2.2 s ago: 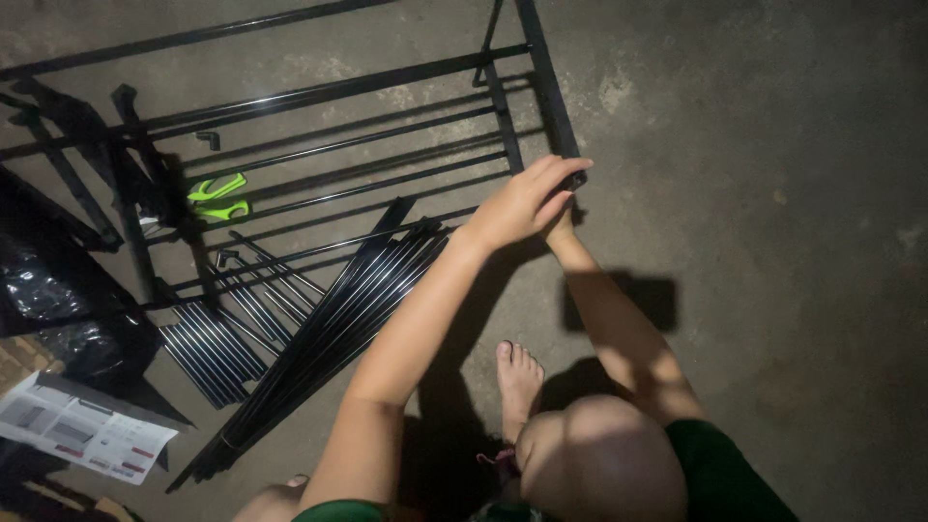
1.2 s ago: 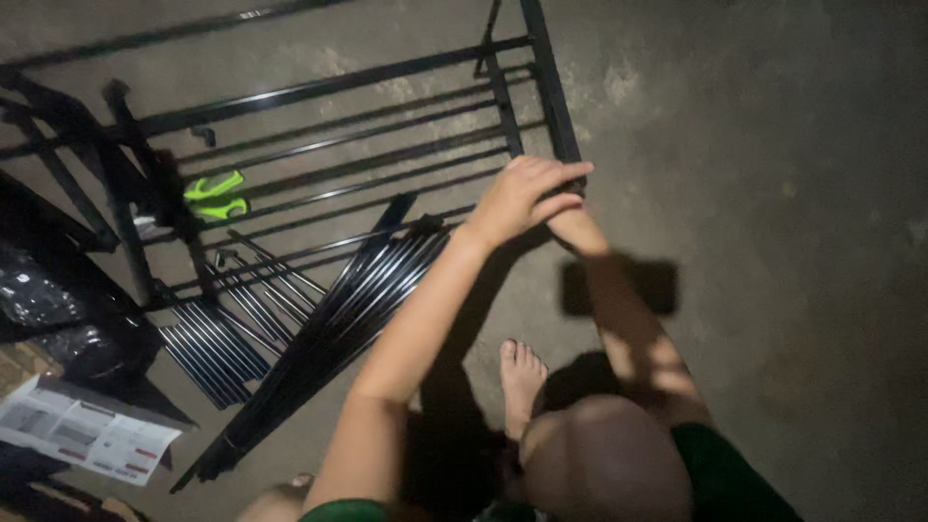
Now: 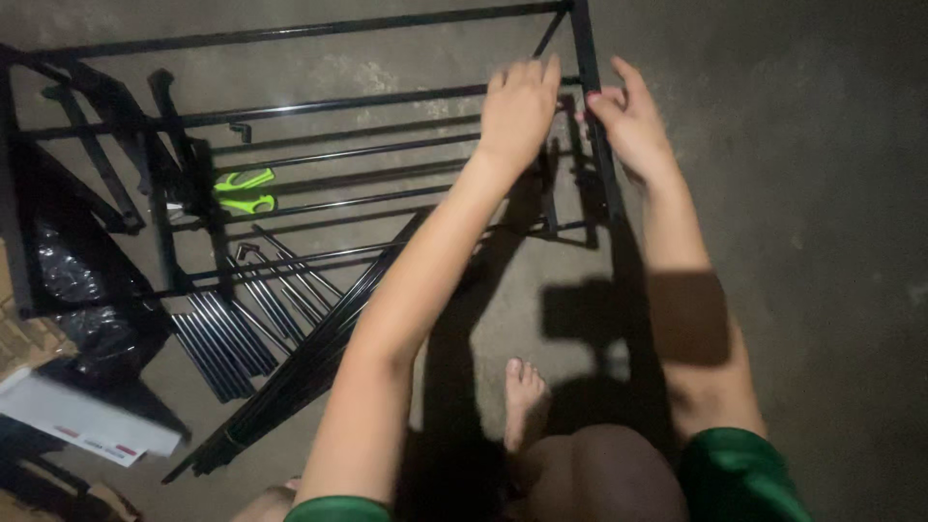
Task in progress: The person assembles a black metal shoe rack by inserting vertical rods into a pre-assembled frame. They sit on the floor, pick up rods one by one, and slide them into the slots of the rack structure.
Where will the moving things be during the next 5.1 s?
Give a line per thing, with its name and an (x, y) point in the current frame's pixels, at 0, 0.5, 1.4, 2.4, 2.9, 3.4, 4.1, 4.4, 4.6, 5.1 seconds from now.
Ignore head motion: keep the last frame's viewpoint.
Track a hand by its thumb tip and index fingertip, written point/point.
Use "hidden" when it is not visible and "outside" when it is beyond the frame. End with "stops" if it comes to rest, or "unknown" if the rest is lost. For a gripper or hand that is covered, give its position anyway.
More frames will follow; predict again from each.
black metal shoe rack frame: (326, 157) (331, 152) (331, 162) (335, 149) (334, 148) (319, 134) (314, 127) (316, 132) (312, 128) (301, 147)
left hand: (542, 97)/(550, 63) (558, 93)/(560, 76) (556, 94)/(556, 86) (561, 96)/(559, 90) (519, 9)/outside (519, 25)/(495, 28) (522, 90)/(498, 81) (524, 97)/(501, 93) (524, 97)/(500, 94) (225, 106)/(205, 90)
right hand: (595, 107)/(611, 69) (589, 95)/(589, 60) (593, 97)/(590, 61) (576, 108)/(590, 60) outside outside/(554, 27) (600, 29)/(550, 37) (587, 25)/(542, 59) (586, 31)/(547, 67) (564, 85)/(548, 74)

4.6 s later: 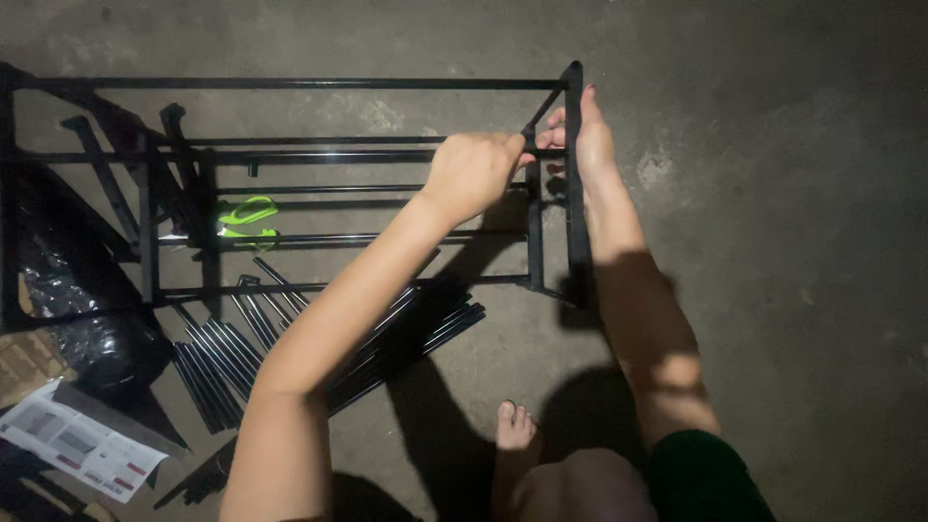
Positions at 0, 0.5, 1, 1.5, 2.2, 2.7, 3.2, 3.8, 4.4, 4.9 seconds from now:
black metal shoe rack frame: (319, 188) (307, 209) (363, 175) (353, 192) (353, 192) (353, 192) (353, 192) (353, 192) (346, 175) (340, 173)
long black metal rod: hidden hidden hidden hidden hidden hidden (372, 394) (442, 305) (338, 242) (333, 211)
bundle of long black rods: (355, 368) (355, 368) (355, 368) (355, 368) (355, 368) (365, 384) (387, 375) (380, 378) stops
left hand: (532, 164)/(508, 159) (233, 174)/(213, 160) (64, 201)/(105, 199) (18, 293)/(55, 281) (219, 421)/(208, 420) (263, 494)/(250, 457) (255, 519)/(256, 487) (214, 413)/(201, 400) (43, 186)/(81, 179) (41, 188)/(81, 177)
right hand: (596, 92)/(556, 124) (573, 148)/(558, 133) (582, 141)/(604, 117) (427, 253)/(425, 250) (277, 364)/(287, 342) (301, 427)/(297, 412) (334, 442)/(337, 429) (374, 304)/(393, 297) (272, 235)/(301, 231) (269, 213)/(299, 210)

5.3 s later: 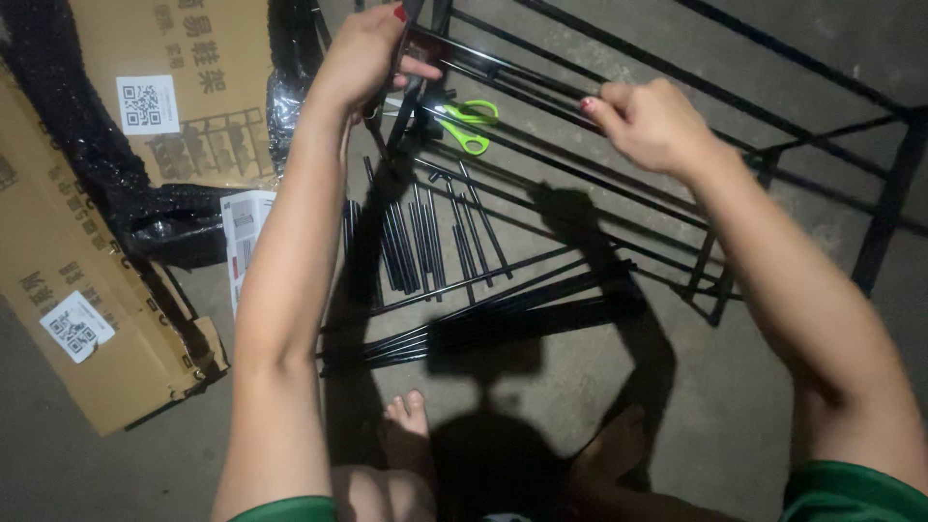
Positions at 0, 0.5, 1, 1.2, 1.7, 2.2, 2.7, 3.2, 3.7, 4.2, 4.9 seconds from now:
black metal shoe rack frame: (631, 116) (622, 116) (608, 87) (599, 104) (559, 91) (552, 97) (549, 88) (545, 94) (549, 94) stops
long black metal rod: (660, 130) (646, 125) (637, 104) (624, 117) (614, 111) (597, 113) (573, 111) (568, 114) (574, 107) (583, 99) (575, 101)
left hand: (401, 10)/(422, 4) (390, 10)/(413, 13) (384, 11)/(364, 20) (383, 13)/(370, 1) (810, 181)/(851, 160) (805, 191)/(821, 186) (799, 195)/(791, 193) (796, 200)/(793, 185) (795, 197)/(794, 177) (800, 193)/(799, 165) (787, 194)/(788, 171)
right hand: (585, 104)/(612, 124) (576, 106)/(606, 109) (855, 192)/(926, 157) (843, 225)/(856, 201) (825, 225)/(883, 185) (836, 229)/(873, 196) (839, 230)/(867, 193) (848, 232)/(879, 193) stops

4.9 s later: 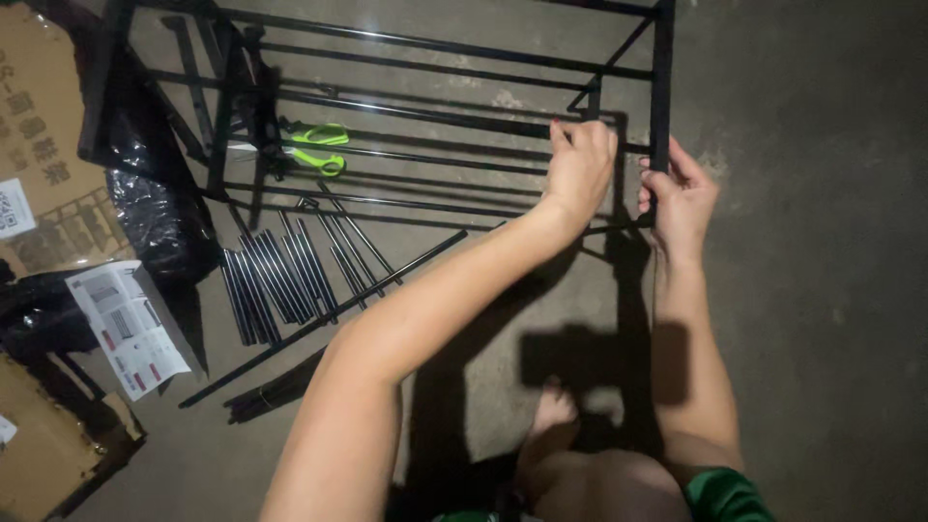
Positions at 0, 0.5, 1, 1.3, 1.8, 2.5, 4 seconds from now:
black metal shoe rack frame: (392, 99) (391, 99) (388, 93) (371, 98) (383, 106) (375, 100) (398, 119)
left hand: (595, 153)/(589, 131) (600, 145)/(591, 124) (600, 145)/(594, 126) (631, 157)/(629, 142) (632, 165)/(634, 159) (616, 156)/(603, 146) unknown
right hand: (647, 173)/(662, 132) (647, 174)/(663, 131) (650, 174)/(665, 128) (639, 175)/(656, 138) (635, 170)/(648, 136) (630, 168)/(643, 131) (719, 109)/(657, 119)

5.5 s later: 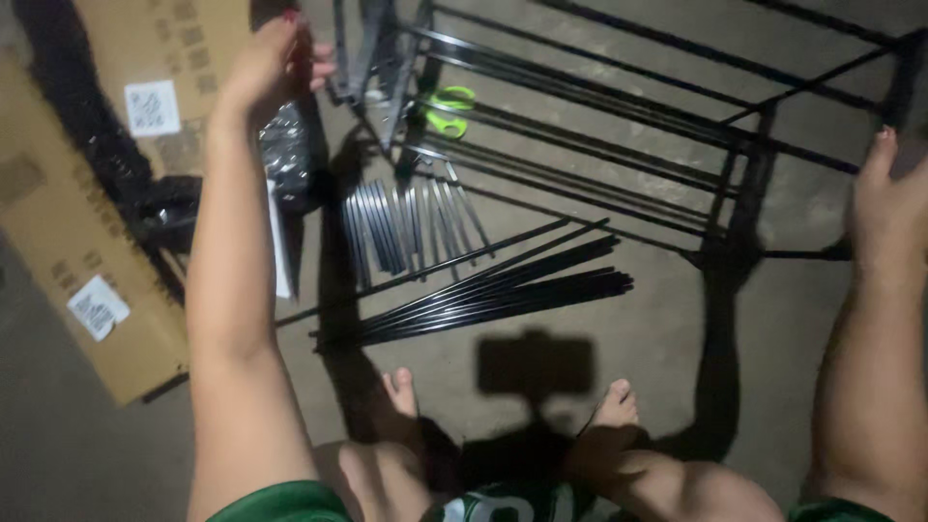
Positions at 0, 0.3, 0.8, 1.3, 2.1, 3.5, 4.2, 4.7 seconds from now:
black metal shoe rack frame: (609, 109) (609, 109) (609, 109) (609, 109) (617, 103) (619, 104) (621, 103) (560, 101)
long black metal rod: (616, 99) (622, 98) (622, 98) (622, 98) (624, 86) (628, 94) (625, 103) (560, 102)
long black metal rod: (423, 273) (423, 273) (414, 273) (586, 243) (591, 199) (617, 160) (637, 165) (590, 168)
left hand: (294, 30)/(309, 41) (332, 178)/(326, 183) (380, 252)/(377, 248) (319, 79)/(340, 72) (380, 17)/(423, 43) (370, 16)/(401, 50) (454, 53)/(441, 29) (712, 220)/(759, 205)
right hand: (869, 147)/(905, 134) (528, 272)/(525, 264) (449, 269)/(448, 264) (629, 258)/(621, 230) (635, 244)/(628, 213) (658, 186)/(644, 165) (806, 233)/(897, 205) (812, 251)/(844, 222)

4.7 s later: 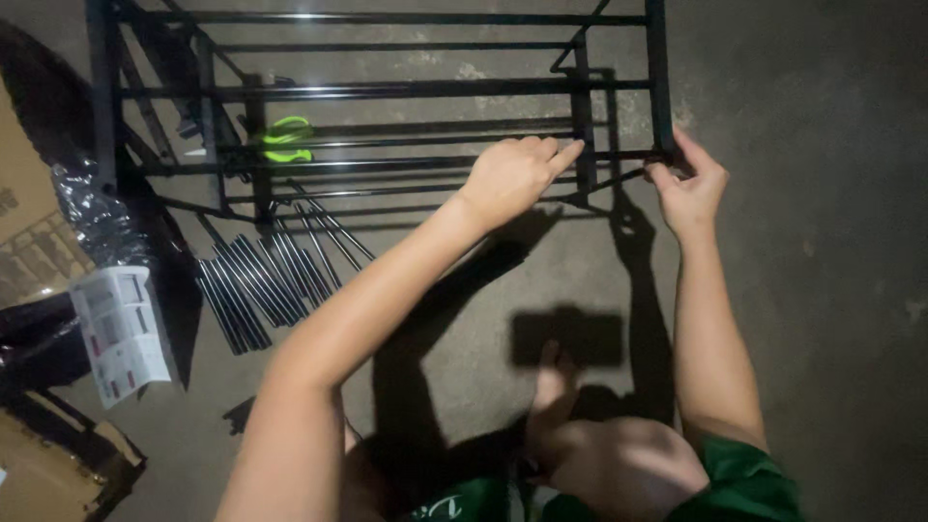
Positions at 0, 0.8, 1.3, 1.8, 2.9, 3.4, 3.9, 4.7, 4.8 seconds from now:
black metal shoe rack frame: (392, 87) (395, 88) (401, 85) (399, 94) (367, 104) (384, 96) (388, 102) (381, 99) (381, 99)
long black metal rod: (389, 90) (391, 81) (397, 77) (393, 86) (357, 100) (375, 92) (377, 96) (371, 92) (370, 92)
long black metal rod: (389, 162) (391, 154) (398, 152) (393, 159) (357, 183) (374, 167) (378, 170) (370, 171) (369, 171)
left hand: (545, 166)/(579, 138) (562, 162)/(559, 151) (598, 159)/(607, 136) (605, 165)/(632, 135) (628, 201)/(633, 193) (641, 223)/(638, 214) (626, 178)/(657, 139) (626, 189)/(650, 151) (630, 186)/(651, 147)
right hand: (653, 160)/(669, 124) (663, 153)/(674, 144) (672, 151)/(681, 142) (673, 153)/(681, 137) (646, 171)/(659, 175) (650, 168)/(667, 170) (662, 168)/(676, 158) stops

